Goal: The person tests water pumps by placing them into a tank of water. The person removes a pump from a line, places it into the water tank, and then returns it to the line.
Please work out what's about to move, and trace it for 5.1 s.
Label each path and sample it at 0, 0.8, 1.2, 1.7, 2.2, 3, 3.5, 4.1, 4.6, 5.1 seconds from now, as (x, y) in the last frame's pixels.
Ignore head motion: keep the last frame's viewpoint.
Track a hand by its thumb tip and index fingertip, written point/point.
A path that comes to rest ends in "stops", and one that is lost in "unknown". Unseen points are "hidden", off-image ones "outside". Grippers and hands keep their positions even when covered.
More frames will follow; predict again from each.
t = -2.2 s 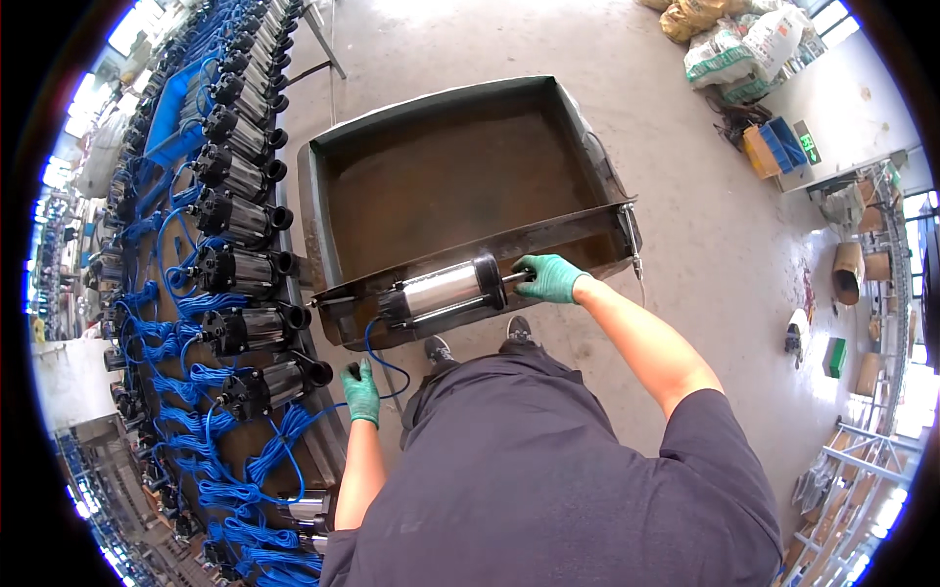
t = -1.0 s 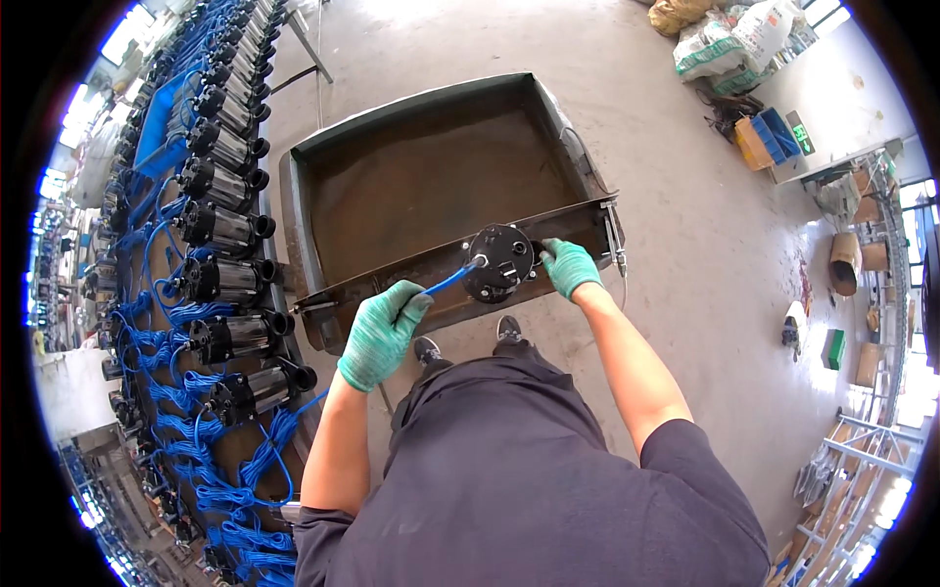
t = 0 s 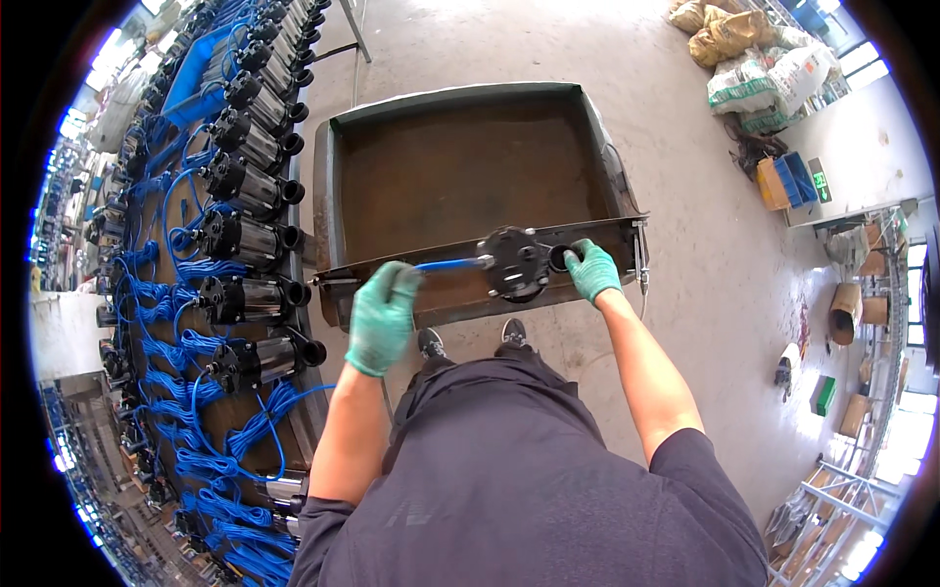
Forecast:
steel and black water pump: (515, 264) (531, 267) (514, 265) (452, 283) (472, 267) (301, 429) (275, 449) stops
steel and black water pump: (264, 361) (264, 361) (264, 361) (264, 361) (264, 361) (264, 361) (264, 361) (264, 361) (259, 357) (289, 381)
bundle of blue cable: (261, 418) (261, 418) (261, 418) (261, 418) (258, 424) (163, 465) (171, 483) (200, 460) (208, 456) (208, 456)
left hand: (413, 274)/(415, 284) (454, 273)/(453, 285) (407, 267)/(413, 276) (352, 332)/(351, 333) (290, 375)/(296, 406) (169, 471)/(172, 452) (158, 501)/(153, 489) (224, 444)/(220, 450) (205, 394)/(206, 376) (244, 364)/(260, 366)
right hand: (566, 255)/(573, 249) (563, 266)/(567, 261) (564, 262)/(563, 245) (509, 254)/(497, 240) (517, 244)/(514, 225) (315, 410)/(320, 404) (276, 438)/(288, 437) (347, 321)/(355, 324) (401, 297)/(405, 303) (402, 319)/(403, 319)

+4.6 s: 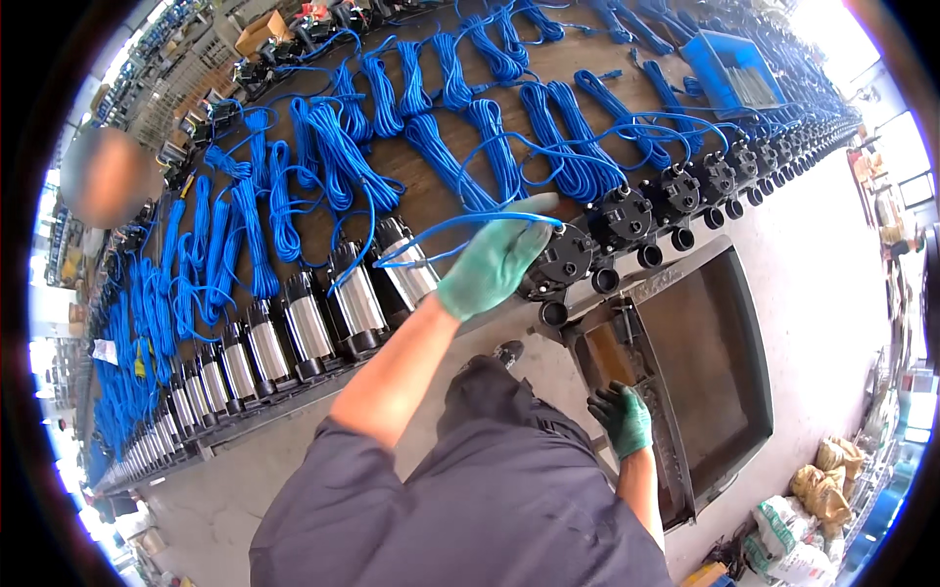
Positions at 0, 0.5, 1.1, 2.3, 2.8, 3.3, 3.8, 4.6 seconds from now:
steel and black water pump: (555, 264) (554, 324) (645, 445) (613, 392) (612, 383) (614, 382) (618, 388) (616, 390)
metal rod fitting: hidden hidden hidden (658, 526) (662, 518) (669, 504) (648, 468) (645, 465)
left hand: (545, 235)/(555, 222) (662, 366)/(651, 374) (695, 433)/(682, 431) (609, 401)/(616, 367) (607, 393)/(612, 361) (613, 393)/(615, 358) (618, 397)/(621, 365) (616, 400)/(619, 366)
right hand: (626, 389)/(612, 385) (617, 405)/(607, 396) (663, 487)/(671, 469) (641, 530)/(646, 540) (648, 517)/(652, 525) (661, 518)/(660, 511) (652, 480)/(650, 471) (661, 468)/(645, 461)

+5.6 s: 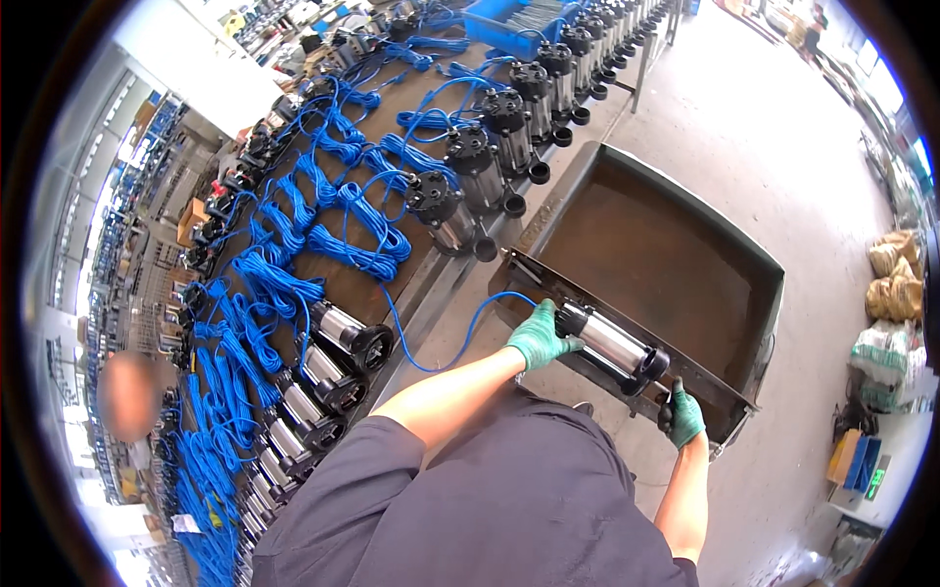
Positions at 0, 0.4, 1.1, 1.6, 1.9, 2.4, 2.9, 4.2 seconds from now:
steel and black water pump: (613, 346) (612, 346) (613, 344) (612, 345) (609, 346) (600, 340) stops
air nozzle with hose: (772, 445) (772, 445) (772, 445) (772, 445) (772, 445) (772, 445) (772, 445) (698, 443)
left hand: (581, 347)/(552, 307) (580, 347)/(554, 313) (584, 347)/(548, 301) (582, 347)/(552, 308) (578, 346)/(551, 312) (569, 339)/(553, 314) (562, 335)/(547, 309) (561, 339)/(544, 312)
right hand: (680, 377)/(659, 399) (685, 376)/(665, 379) (681, 384)/(667, 394) (670, 400)/(672, 383) (669, 376)/(656, 378) (658, 393)/(662, 382) (662, 394)/(669, 392) (681, 389)/(671, 389)

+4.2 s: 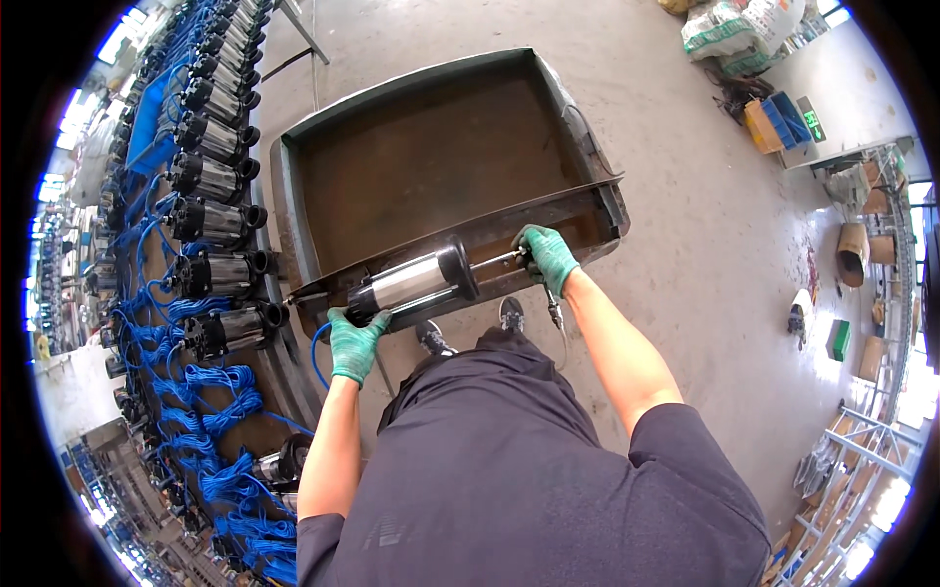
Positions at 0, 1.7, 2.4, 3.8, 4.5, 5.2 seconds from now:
metal rod fitting: (308, 296) (308, 296) (326, 294) (340, 312) (348, 307) (348, 310)
air nozzle with hose: (549, 296) (624, 237) stops
left hand: (386, 314)/(355, 308) (392, 312)/(361, 306) (310, 295)/(301, 297) (330, 316)/(338, 309) (347, 322)/(340, 313) (339, 317)/(330, 316)
right hand: (524, 239)/(514, 248) (609, 182)/(624, 181) (437, 237)/(440, 233) unknown

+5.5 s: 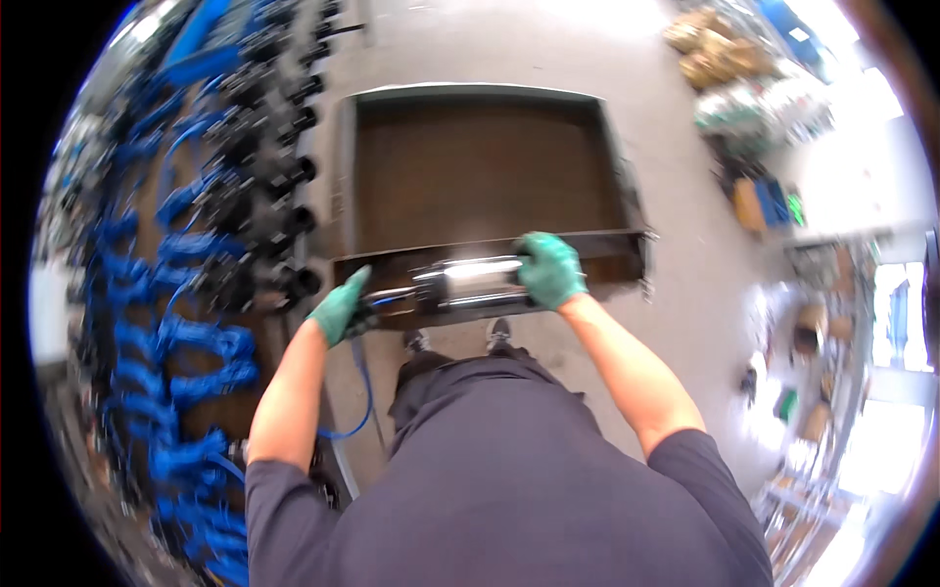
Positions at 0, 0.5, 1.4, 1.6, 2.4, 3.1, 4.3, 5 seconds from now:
air nozzle with hose: (648, 279) (648, 279) (648, 279) (648, 279) (648, 279) (648, 279) (648, 279) (539, 284)
left hand: (367, 263)/(375, 305) (374, 298)/(376, 301) (373, 305)/(370, 297) (373, 300)/(361, 290) (376, 303)/(375, 298) (384, 297)/(373, 310) (364, 308)/(357, 289) (467, 290)/(448, 251)

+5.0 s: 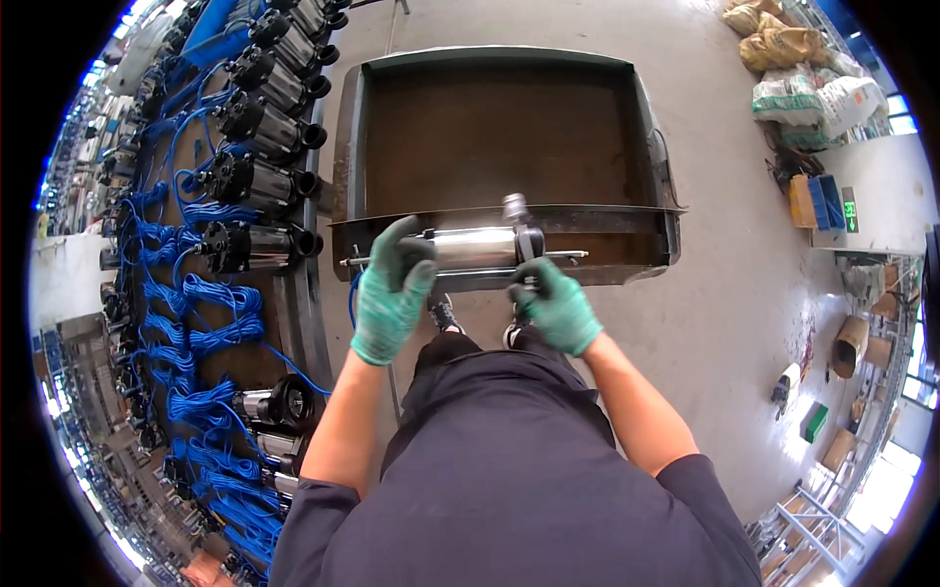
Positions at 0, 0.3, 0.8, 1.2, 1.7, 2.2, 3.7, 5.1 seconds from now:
steel and black water pump: (476, 249) (476, 249) (475, 256) (476, 258) (475, 258) (464, 255) (473, 252) (489, 168)
metal rod fitting: (567, 254) (567, 254) hidden hidden hidden hidden hidden (569, 166)
metal rod fitting: (357, 261) (369, 261) (382, 261) (379, 262) (381, 262) (359, 256) (364, 263) (417, 175)
air nozzle with hose: (523, 257) (413, 295) (351, 306) (347, 308) (346, 313) (340, 296) (659, 273) hidden
left hand: (427, 261)/(412, 220) (365, 239)/(378, 231) (337, 244)/(349, 259) (347, 246)/(354, 261) (350, 246)/(359, 262) (318, 237)/(326, 236) (361, 302)/(360, 279) (380, 198)/(378, 195)
right hand: (515, 288)/(520, 278) (435, 305)/(431, 283) (504, 224)/(507, 222) (507, 224)/(509, 222) (508, 223)/(510, 223) (491, 239)/(493, 233) (527, 238)/(522, 217) (521, 153)/(517, 150)

